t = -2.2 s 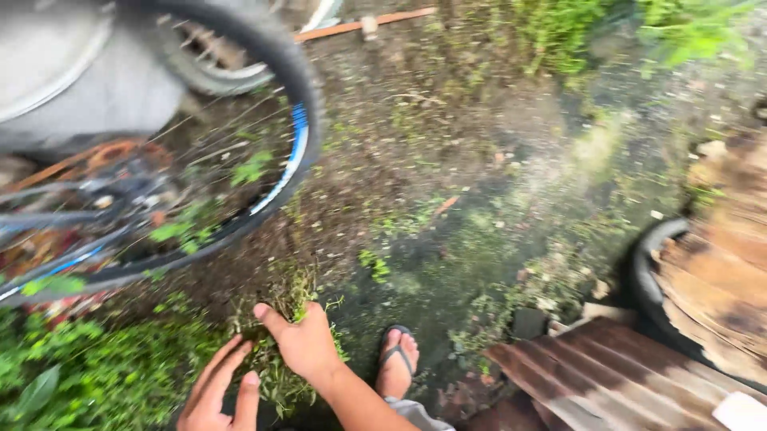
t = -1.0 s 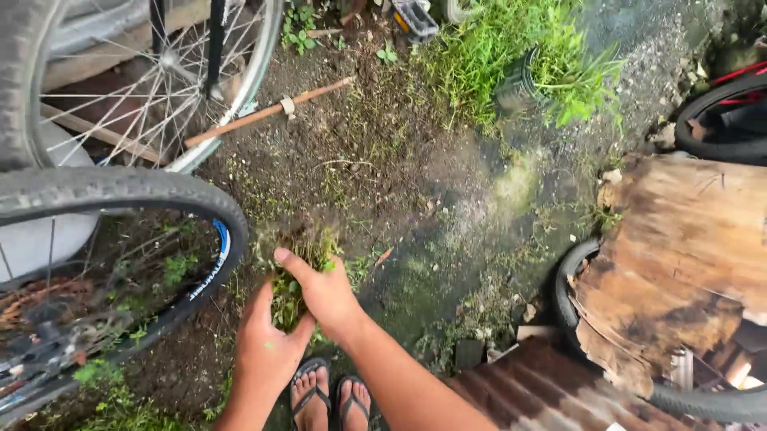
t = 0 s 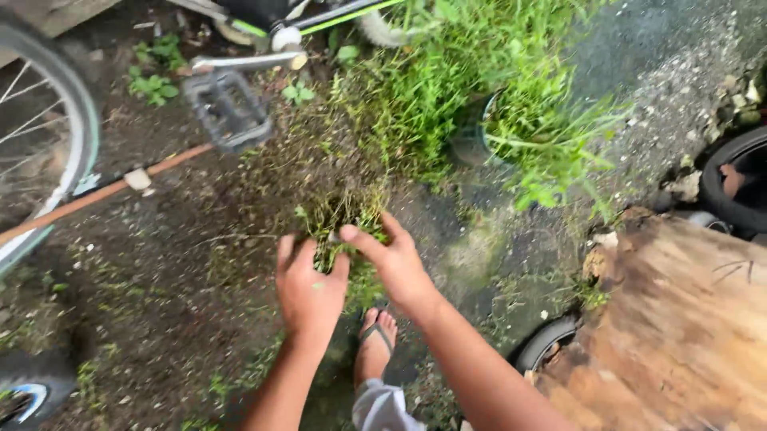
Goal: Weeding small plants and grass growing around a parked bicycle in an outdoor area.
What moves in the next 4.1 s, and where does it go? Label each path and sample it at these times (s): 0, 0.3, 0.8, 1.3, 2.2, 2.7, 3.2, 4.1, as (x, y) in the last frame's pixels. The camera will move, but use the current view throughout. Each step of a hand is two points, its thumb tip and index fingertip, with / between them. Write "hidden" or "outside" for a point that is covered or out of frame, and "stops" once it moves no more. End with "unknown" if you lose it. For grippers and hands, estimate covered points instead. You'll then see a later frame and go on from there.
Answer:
clump of weeds with soil and roots: (339, 225) (436, 163) (564, 133) (524, 100) hidden hidden hidden hidden
left hand: (341, 255)/(323, 241) (436, 196)/(415, 173) (514, 184)/(502, 156) (341, 254)/(335, 242) outside outside outside outside
right hand: (347, 233)/(350, 213) (445, 178)/(441, 161) (568, 136)/(573, 118) (521, 137)/(532, 120) (288, 336)/(274, 311) outside outside outside

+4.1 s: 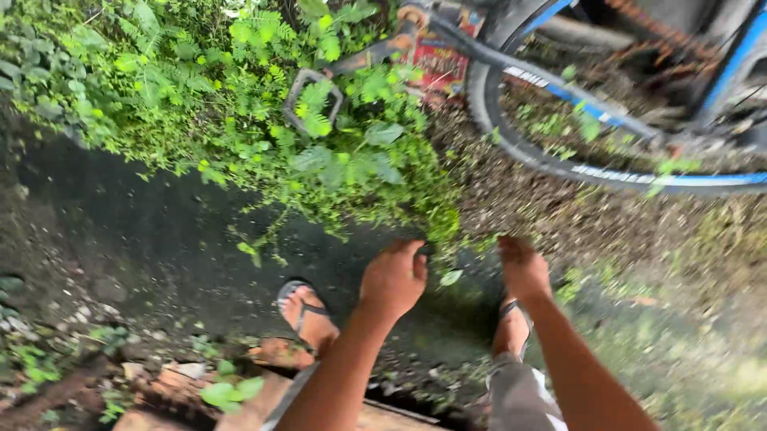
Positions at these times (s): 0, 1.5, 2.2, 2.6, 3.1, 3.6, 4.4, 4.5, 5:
bunch of leafy green weeds: hidden hidden hidden hidden (405, 182) (405, 181) (411, 195) (412, 198) (414, 176)
left hand: (421, 256)/(417, 240) (441, 199)/(445, 190) (448, 166)/(444, 173) (427, 189)/(424, 190) (416, 209)/(421, 207) (417, 201)/(415, 200) (416, 224)/(415, 216) (419, 216)/(416, 213) (406, 172)/(413, 160)
right hand: (505, 247)/(500, 238) (453, 211)/(449, 200) (431, 255)/(431, 250) (472, 196)/(474, 180) (449, 184)/(445, 173) (439, 179)/(431, 163) (435, 229)/(433, 215) (434, 218)/(433, 195) (424, 183)/(424, 163)

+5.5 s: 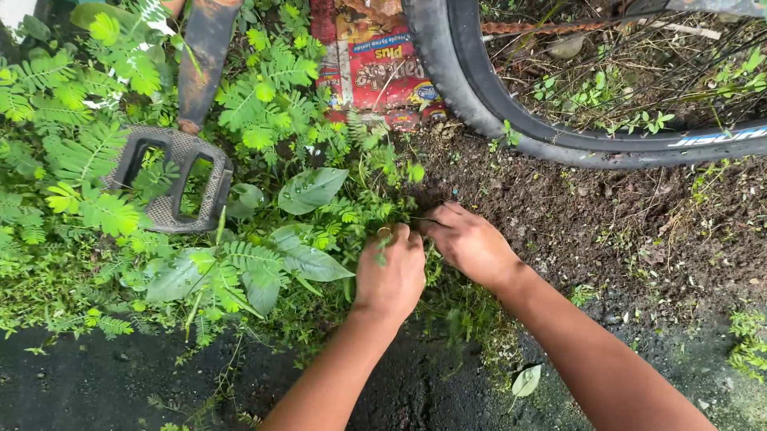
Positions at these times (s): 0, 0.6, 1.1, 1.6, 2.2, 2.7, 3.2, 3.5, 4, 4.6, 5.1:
bunch of leafy green weeds: (401, 215) (398, 288) (601, 372) outside (692, 291) (643, 265) (642, 251) (651, 251) (567, 266) (530, 268) (529, 273)
left hand: (406, 257)/(407, 245) (428, 374)/(426, 359) (570, 402)/(576, 371) (457, 255)/(448, 248) (586, 311)/(558, 289) (603, 328)/(591, 330) (612, 333)/(597, 330) (552, 314)/(537, 304) (433, 333)/(468, 309) (431, 351)/(444, 321) (436, 337)/(444, 324)
right hand: (436, 239)/(421, 225) (457, 359)/(435, 334) (637, 352)/(629, 343) outside (665, 321)/(639, 318) (596, 287)/(596, 316) (597, 288)/(591, 285) (601, 284)/(591, 289) (510, 290)/(522, 293) (464, 283)/(469, 289) (478, 294)/(486, 310)

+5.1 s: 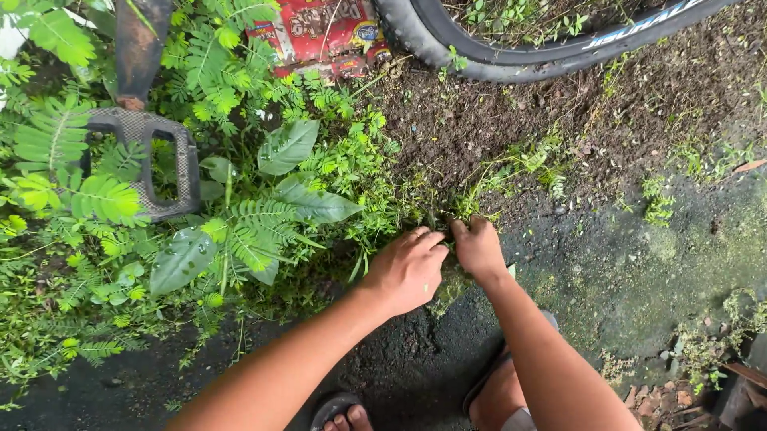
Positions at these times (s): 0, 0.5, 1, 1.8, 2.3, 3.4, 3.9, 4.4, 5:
bunch of leafy green weeds: (494, 189) (499, 213) (450, 152) (423, 179) (410, 205) (389, 239) (372, 228) (375, 269) (429, 304)
left hand: (436, 266)/(440, 253) (427, 201)/(412, 196) (398, 226)/(399, 225) (404, 238)/(404, 243) (380, 286)/(382, 281) (321, 230)/(314, 249) (328, 287)/(324, 285) (335, 349)/(334, 330) (413, 223)/(414, 204)
right hand: (456, 222)/(464, 235) (491, 228)/(484, 231) (399, 167)/(427, 181) (408, 189)/(403, 183) (384, 213)/(384, 224) (357, 251)/(352, 248) (334, 239)/(320, 243) (335, 286)/(325, 300) (393, 308)/(394, 324)

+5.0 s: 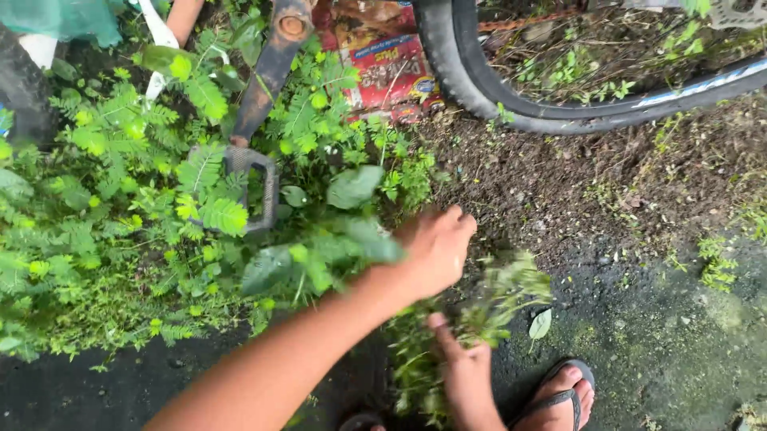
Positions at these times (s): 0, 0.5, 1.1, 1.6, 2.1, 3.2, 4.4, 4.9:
bunch of leafy green weeds: (467, 323) (527, 262) (415, 197) (391, 151) (393, 151) (370, 161) (361, 179) (368, 168)
left hand: (463, 245)/(465, 230) (306, 265)/(305, 231) (292, 249)/(291, 255) (292, 270)/(290, 258) (293, 274)/(290, 262) (304, 271)/(298, 271) (301, 289)/(291, 267) (307, 288)/(303, 277)
right hand: (434, 321)/(433, 335) (521, 242)/(513, 252) (394, 189)/(406, 197) (352, 171)/(372, 173) (362, 177)/(373, 182) (321, 193)/(372, 168) (324, 202)/(335, 209) (323, 202)/(345, 203)

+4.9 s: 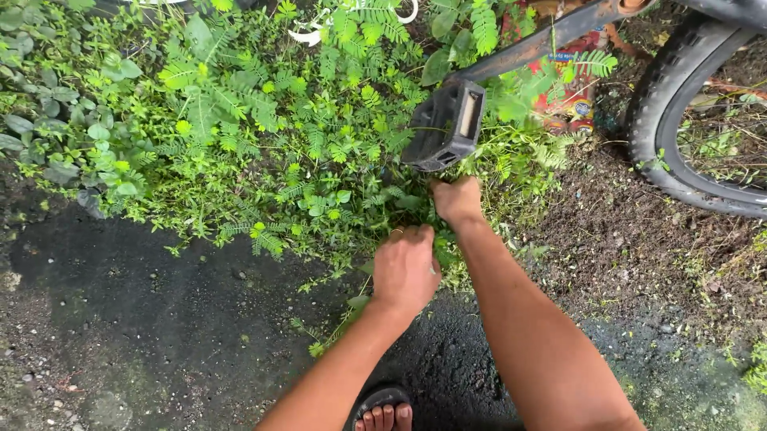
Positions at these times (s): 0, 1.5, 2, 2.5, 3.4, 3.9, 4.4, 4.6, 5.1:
bunch of leafy green weeds: (489, 165) (742, 374) hidden hidden (597, 258) (587, 261) (587, 261) (575, 261) (528, 243)
left hand: (423, 256)/(424, 244) (502, 253)/(489, 252) (515, 276)/(551, 242) (509, 307)/(496, 284) (440, 230)/(429, 227) (461, 196)/(437, 226) (447, 208)/(438, 220) (437, 218)/(434, 222) (431, 239)/(424, 245)
right hand: (432, 181)/(446, 190) (523, 398)/(518, 395) unknown

